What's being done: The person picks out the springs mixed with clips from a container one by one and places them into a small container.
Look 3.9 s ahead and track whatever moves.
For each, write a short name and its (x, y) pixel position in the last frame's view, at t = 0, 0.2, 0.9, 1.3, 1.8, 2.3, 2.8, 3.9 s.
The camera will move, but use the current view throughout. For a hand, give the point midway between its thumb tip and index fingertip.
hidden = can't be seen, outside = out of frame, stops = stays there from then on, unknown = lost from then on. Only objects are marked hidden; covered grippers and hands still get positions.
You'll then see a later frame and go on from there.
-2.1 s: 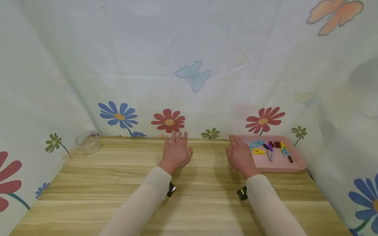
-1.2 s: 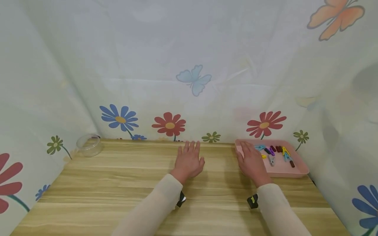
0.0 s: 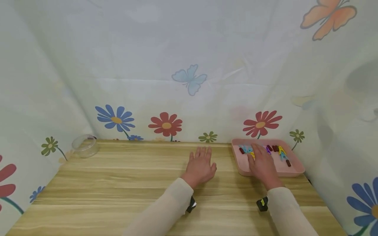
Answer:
left hand: (208, 154) (210, 154) (214, 156) (217, 157) (221, 157) unknown
right hand: (245, 148) (247, 148) (254, 150) (258, 150) (264, 152) (271, 155) (278, 155) (285, 158)

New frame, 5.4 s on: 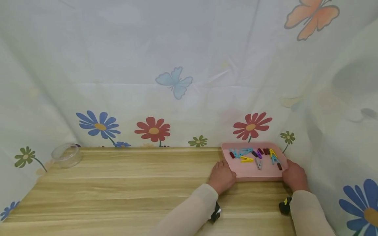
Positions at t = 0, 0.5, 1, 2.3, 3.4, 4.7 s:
pink rectangular tray: (256, 161) (254, 162) (252, 165) (246, 168) (238, 171) (226, 175)
left hand: (224, 166) (222, 167) (219, 168) (213, 176) (205, 181) (188, 178)
right hand: (282, 164) (281, 166) (280, 168) (275, 171) (268, 175) (256, 178)

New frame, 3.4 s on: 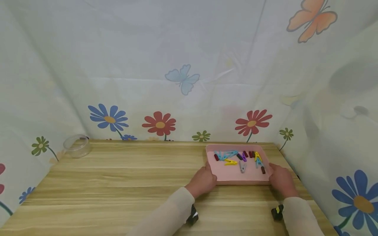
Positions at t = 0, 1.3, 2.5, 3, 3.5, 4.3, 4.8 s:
pink rectangular tray: (239, 164) (228, 167) (217, 170) (213, 172) (209, 174) (205, 179) (203, 181)
left hand: (208, 173) (193, 170) (181, 172) (176, 174) (172, 177) (167, 180) (164, 183)
right hand: (267, 168) (256, 171) (246, 173) (242, 174) (239, 176) (235, 182) (234, 185)

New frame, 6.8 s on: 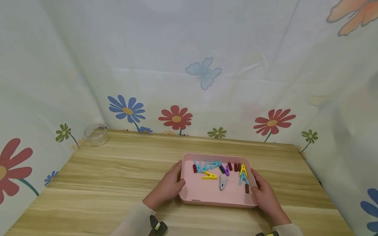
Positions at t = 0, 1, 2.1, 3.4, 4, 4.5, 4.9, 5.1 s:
left hand: (180, 167) (161, 153) (138, 148) (116, 147) (106, 147) (99, 147) (93, 147) (93, 146)

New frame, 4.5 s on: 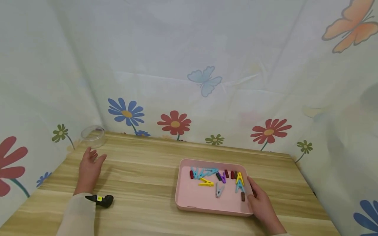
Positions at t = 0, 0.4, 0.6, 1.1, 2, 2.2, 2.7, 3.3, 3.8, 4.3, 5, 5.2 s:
left hand: (95, 149) (90, 148) (89, 148) (87, 147) (84, 143) (83, 143) (83, 140) (84, 139) (85, 138) unknown

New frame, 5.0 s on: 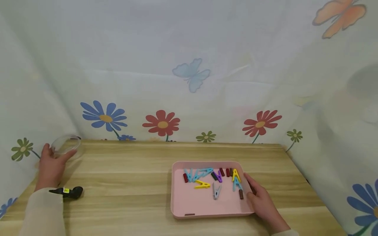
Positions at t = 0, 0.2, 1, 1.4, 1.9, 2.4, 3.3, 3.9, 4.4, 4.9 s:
small clear round container: (67, 147) (67, 147) (68, 148) (68, 149) (71, 149) (77, 152) (83, 156) (90, 159) (97, 160) (105, 162)

